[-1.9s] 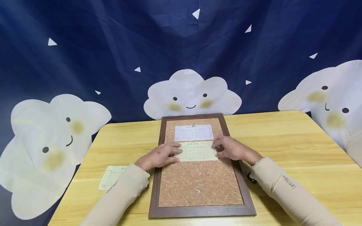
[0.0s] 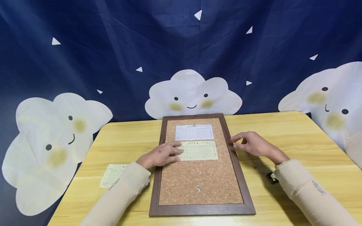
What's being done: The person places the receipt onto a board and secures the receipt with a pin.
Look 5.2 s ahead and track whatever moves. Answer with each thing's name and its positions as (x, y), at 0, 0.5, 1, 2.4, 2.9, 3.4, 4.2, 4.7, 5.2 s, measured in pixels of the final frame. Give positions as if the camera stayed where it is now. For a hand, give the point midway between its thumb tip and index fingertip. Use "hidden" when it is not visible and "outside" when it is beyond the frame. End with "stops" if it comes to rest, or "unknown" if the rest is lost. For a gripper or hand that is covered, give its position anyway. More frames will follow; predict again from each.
small metal push pin: hidden (248, 153) (248, 153) (248, 154) (247, 155) (246, 155) (243, 151) (243, 152) (245, 169)
right hand: (232, 144) (239, 144) (245, 148) (247, 156) (247, 157) (246, 157) (244, 153) (243, 152) (245, 154)

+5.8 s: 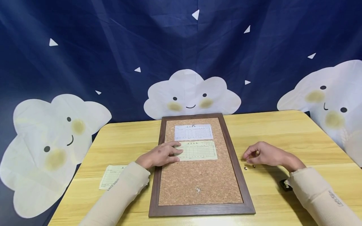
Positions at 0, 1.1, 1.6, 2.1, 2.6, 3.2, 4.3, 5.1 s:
small metal push pin: (245, 168) (246, 164) (246, 157) (243, 149) (239, 145) (235, 144) (225, 142) (224, 144)
right hand: (245, 163) (248, 166) (246, 160) (244, 151) (240, 147) (234, 145) (225, 143) (225, 146)

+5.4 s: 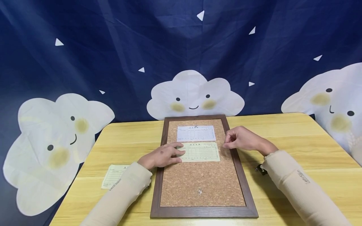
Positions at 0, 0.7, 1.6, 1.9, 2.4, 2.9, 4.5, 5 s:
small metal push pin: (223, 145) (215, 140) (211, 135) (207, 135) (202, 137) (199, 140) (196, 143) (196, 143)
right hand: (225, 147) (216, 141) (211, 135) (207, 134) (202, 136) (199, 139) (196, 143) (196, 143)

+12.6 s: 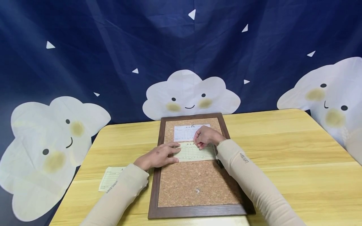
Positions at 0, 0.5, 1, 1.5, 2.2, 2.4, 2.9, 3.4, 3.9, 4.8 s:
left hand: (179, 155) (179, 155) (179, 155) (179, 155) (177, 154) (174, 154) (171, 155) (168, 155) (163, 155) (152, 157)
right hand: (194, 143) (194, 143) (194, 143) (195, 143) (200, 140) (202, 139) (207, 141) (212, 144) (216, 149) (228, 157)

